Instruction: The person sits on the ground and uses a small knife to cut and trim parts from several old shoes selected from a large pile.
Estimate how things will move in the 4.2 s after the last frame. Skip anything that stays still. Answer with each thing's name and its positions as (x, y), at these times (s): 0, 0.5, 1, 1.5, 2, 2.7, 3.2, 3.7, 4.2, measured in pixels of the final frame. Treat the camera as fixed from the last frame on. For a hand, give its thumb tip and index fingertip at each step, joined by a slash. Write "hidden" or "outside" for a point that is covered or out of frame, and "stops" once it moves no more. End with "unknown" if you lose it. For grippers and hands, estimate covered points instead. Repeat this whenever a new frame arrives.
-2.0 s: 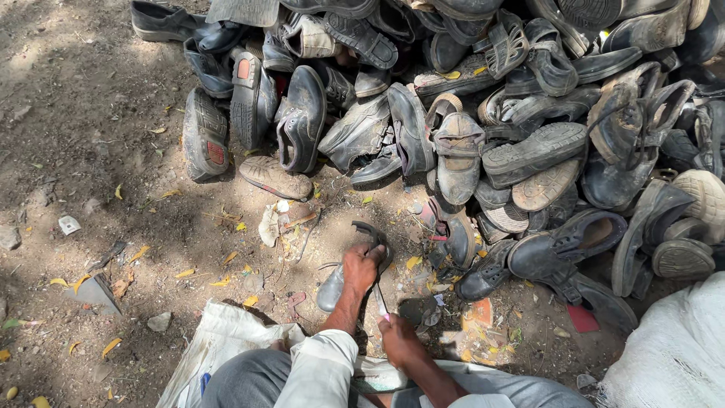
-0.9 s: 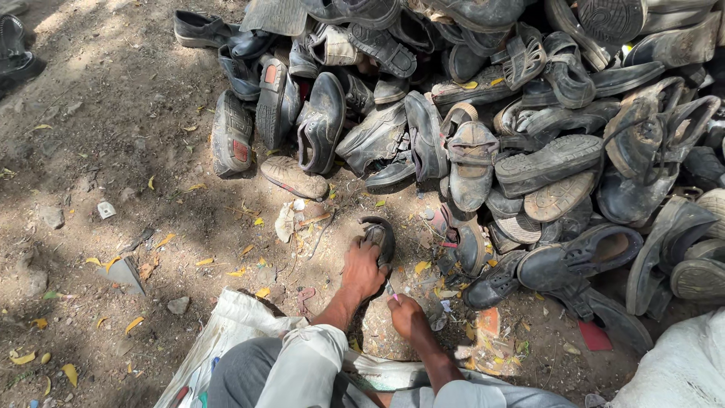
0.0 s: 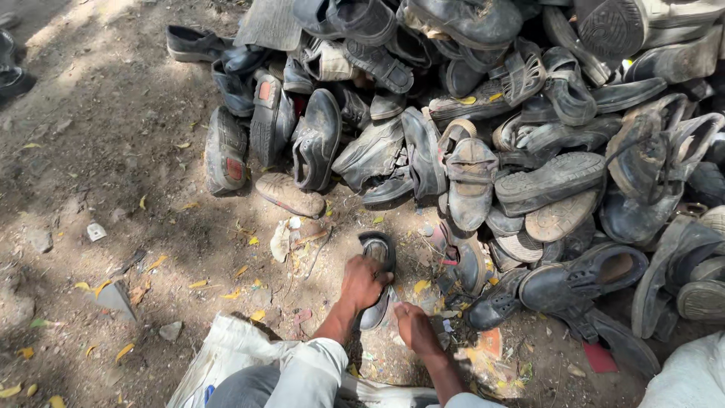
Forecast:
small knife with pink handle: (394, 299) (402, 306) (386, 343) (398, 325) (409, 309) (405, 297) (404, 297) (403, 308) (382, 321)
worn dark grey shoe: (375, 281) (375, 272) (375, 271) (374, 260) (361, 273) (354, 272) (344, 285) stops
left hand: (392, 272)/(389, 264) (394, 260)/(386, 258) (393, 259)/(385, 259) (391, 251)/(385, 259) (370, 266)/(350, 263) (394, 288)/(384, 253) (394, 290)/(392, 265) (394, 267)/(388, 266) (390, 262)/(385, 259)
right hand: (397, 299)/(397, 304) (396, 305)/(398, 316) (386, 347)/(387, 366) (367, 353)/(357, 364) (405, 313)/(405, 322) (403, 303)/(406, 313) (402, 302)/(409, 306) (401, 313)/(405, 326) (381, 322)/(383, 323)

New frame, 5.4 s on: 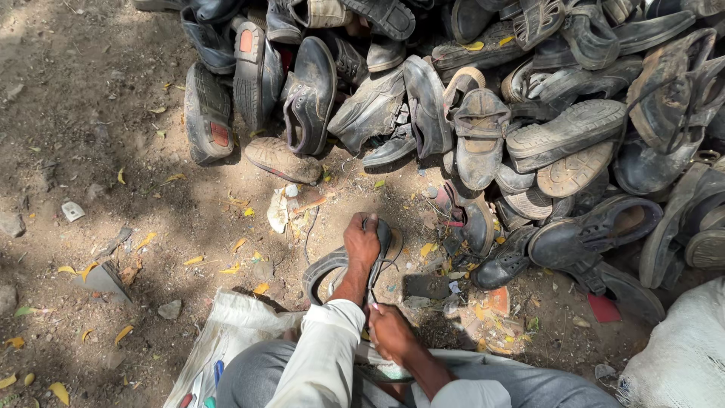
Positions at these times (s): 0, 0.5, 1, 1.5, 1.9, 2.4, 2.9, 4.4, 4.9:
small knife with pink handle: (372, 301) (372, 320) hidden hidden hidden (438, 303) (410, 281) (423, 250) (404, 261)
worn dark grey shoe: (346, 263) (345, 268) (348, 266) (350, 267) (356, 269) (332, 226) hidden hidden hidden
thin brown sole piece: hidden hidden hidden hidden hidden (371, 281) (371, 281) (318, 237) hidden
left hand: (374, 219)/(372, 222) (370, 219)/(370, 223) (368, 216)/(369, 222) (368, 216)/(370, 223) (365, 218)/(366, 225) (313, 171)/(311, 180) outside (272, 253)/(276, 244) (300, 148)/(283, 134)
right hand: (375, 307)/(372, 323) (372, 328)/(363, 335) (357, 327)/(355, 337) (367, 341)/(359, 343) (362, 318)/(356, 314) (439, 323)/(438, 332) (412, 297)/(411, 298) (419, 267)/(422, 266) (401, 278)/(406, 275)

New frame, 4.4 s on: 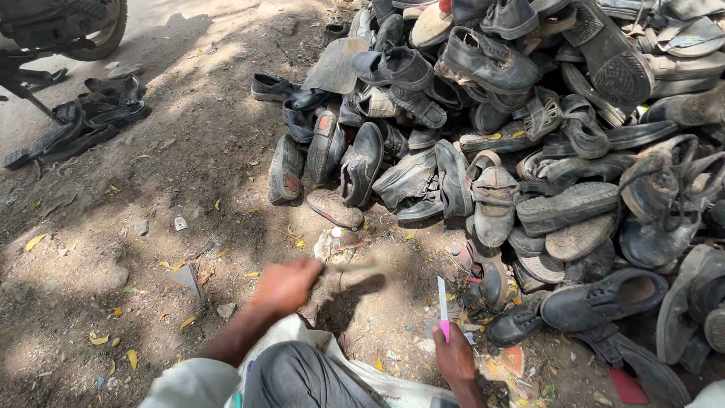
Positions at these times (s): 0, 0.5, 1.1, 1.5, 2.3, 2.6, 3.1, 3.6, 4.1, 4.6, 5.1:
small knife with pink handle: (443, 312) (424, 320) (434, 315) (420, 329) (405, 317) (407, 318) (408, 324) stops
black lace-up shoe: (360, 164) (360, 164) (384, 235) (418, 295) (418, 295) (416, 292) (416, 295) (415, 293) (418, 291) stops
left hand: (311, 277)/(316, 271) (351, 203)/(340, 190) (364, 268)/(365, 268) (391, 307)/(396, 297) (392, 308)/(393, 307) (393, 307)/(394, 306) (395, 309)/(393, 311) (394, 309)/(393, 308) (397, 313)/(395, 308) (405, 311)/(399, 305) (417, 305)/(402, 299)
right hand: (436, 326)/(440, 328) (419, 336)/(425, 335) (425, 334)/(426, 334) (424, 343)/(426, 335) (407, 335)/(413, 337) (409, 333)/(413, 339) (409, 344)/(417, 346) (408, 348)/(414, 350) (408, 341)/(416, 345) (410, 337)/(416, 338) (408, 335)/(417, 336)

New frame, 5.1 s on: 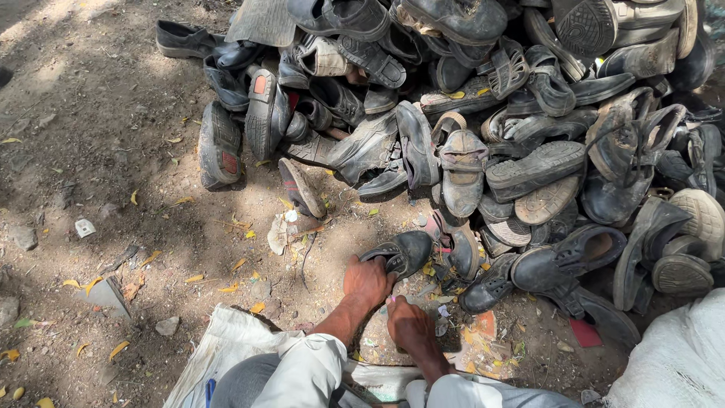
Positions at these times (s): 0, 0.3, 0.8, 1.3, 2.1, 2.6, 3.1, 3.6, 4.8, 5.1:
small knife with pink handle: (392, 295) (390, 287) (389, 299) (381, 296) (388, 330) (392, 304) (397, 317) (387, 326) (387, 307) (387, 303)
black lace-up shoe: (395, 257) (398, 252) (399, 250) (396, 249) (395, 252) (381, 252) (384, 248) (381, 247) (341, 273) (344, 268)
left hand: (396, 275)/(379, 270) (393, 269)/(383, 264) (395, 260)/(382, 258) (396, 262)/(386, 263) (405, 258)/(392, 257) (402, 293)/(390, 288) (409, 281)/(401, 274) (407, 278)/(399, 273) (400, 260)/(383, 268) (386, 296)/(375, 266)
right hand: (390, 305)/(398, 304) (391, 294)/(395, 291) (385, 301)/(382, 311) (377, 299)/(374, 313) (384, 315)/(385, 329) (393, 308)/(389, 318) (394, 327)/(392, 339) (382, 337)/(381, 351) (380, 313)/(373, 314) (382, 304)/(376, 308)

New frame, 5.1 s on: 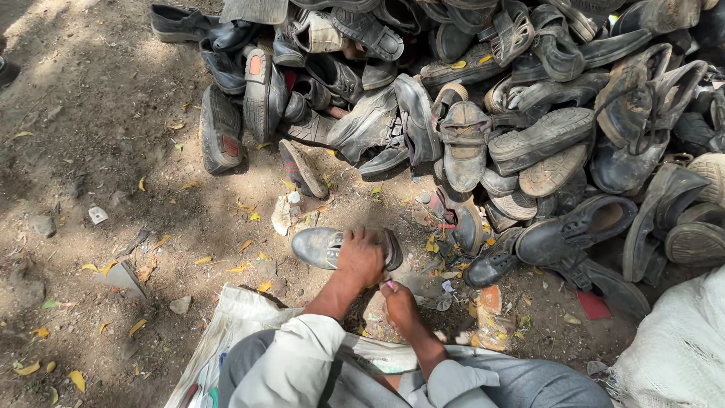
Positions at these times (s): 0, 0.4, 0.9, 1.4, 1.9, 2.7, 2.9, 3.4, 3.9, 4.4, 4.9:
small knife with pink handle: (390, 283) (398, 274) (396, 273) (396, 279) (401, 274) (401, 281) (400, 300) (396, 292) (399, 297) (396, 292) (407, 279)
black lace-up shoe: (346, 249) (351, 258) (353, 254) (358, 259) (373, 264) (379, 266) (376, 270) (371, 265) (377, 269) (370, 277) (376, 262)
left hand: (387, 275)/(376, 247) (379, 269)/(376, 256) (386, 264)/(380, 254) (397, 257)/(386, 255) (402, 254)/(389, 248) (398, 248)/(389, 248) (396, 246)/(388, 250) (393, 239)/(384, 246) (403, 271)/(387, 248) (389, 283)/(361, 247) (394, 263)/(382, 248)
right hand: (384, 284)/(379, 289) (394, 278)/(399, 280) (394, 278)/(390, 292) (392, 281)/(384, 288) (404, 271)/(401, 286) (399, 285)/(397, 299) (399, 309)/(395, 325) (396, 304)/(392, 319) (393, 299)/(389, 310) (396, 295)/(397, 299) (404, 281)/(411, 285)

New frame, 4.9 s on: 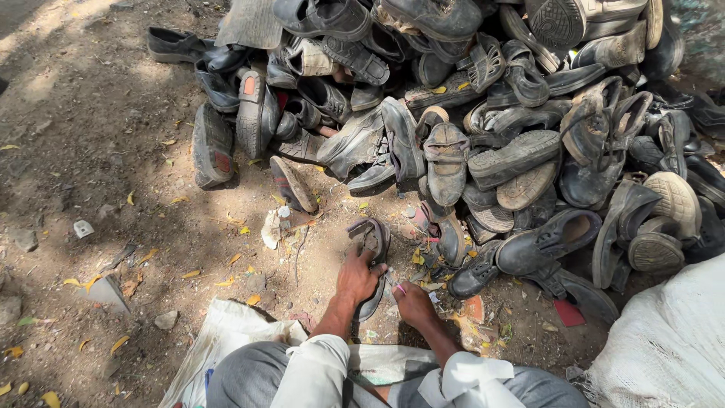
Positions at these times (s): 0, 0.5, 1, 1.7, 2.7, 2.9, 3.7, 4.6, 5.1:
small knife with pink handle: (398, 286) (394, 273) (387, 296) (380, 322) (380, 306) (391, 280) (390, 282) (381, 298) (371, 313)
black lace-up shoe: (367, 269) (373, 260) (375, 263) (371, 251) (364, 248) (343, 255) (331, 269) (326, 279) (329, 282)
left hand: (385, 269)/(373, 255) (383, 260)/(379, 248) (386, 261)/(382, 250) (384, 249)/(377, 246) (367, 240)/(363, 245) (348, 245)/(325, 245) (381, 270)/(363, 243) (365, 253)/(361, 251) (371, 246)/(362, 248)
right hand: (394, 287)/(401, 292) (392, 274)/(395, 282) (386, 296)/(381, 307) (379, 337)/(379, 347) (379, 306)/(369, 316) (388, 284)/(389, 284) (384, 279)/(387, 286) (381, 301)/(384, 310) (370, 318)/(367, 328)

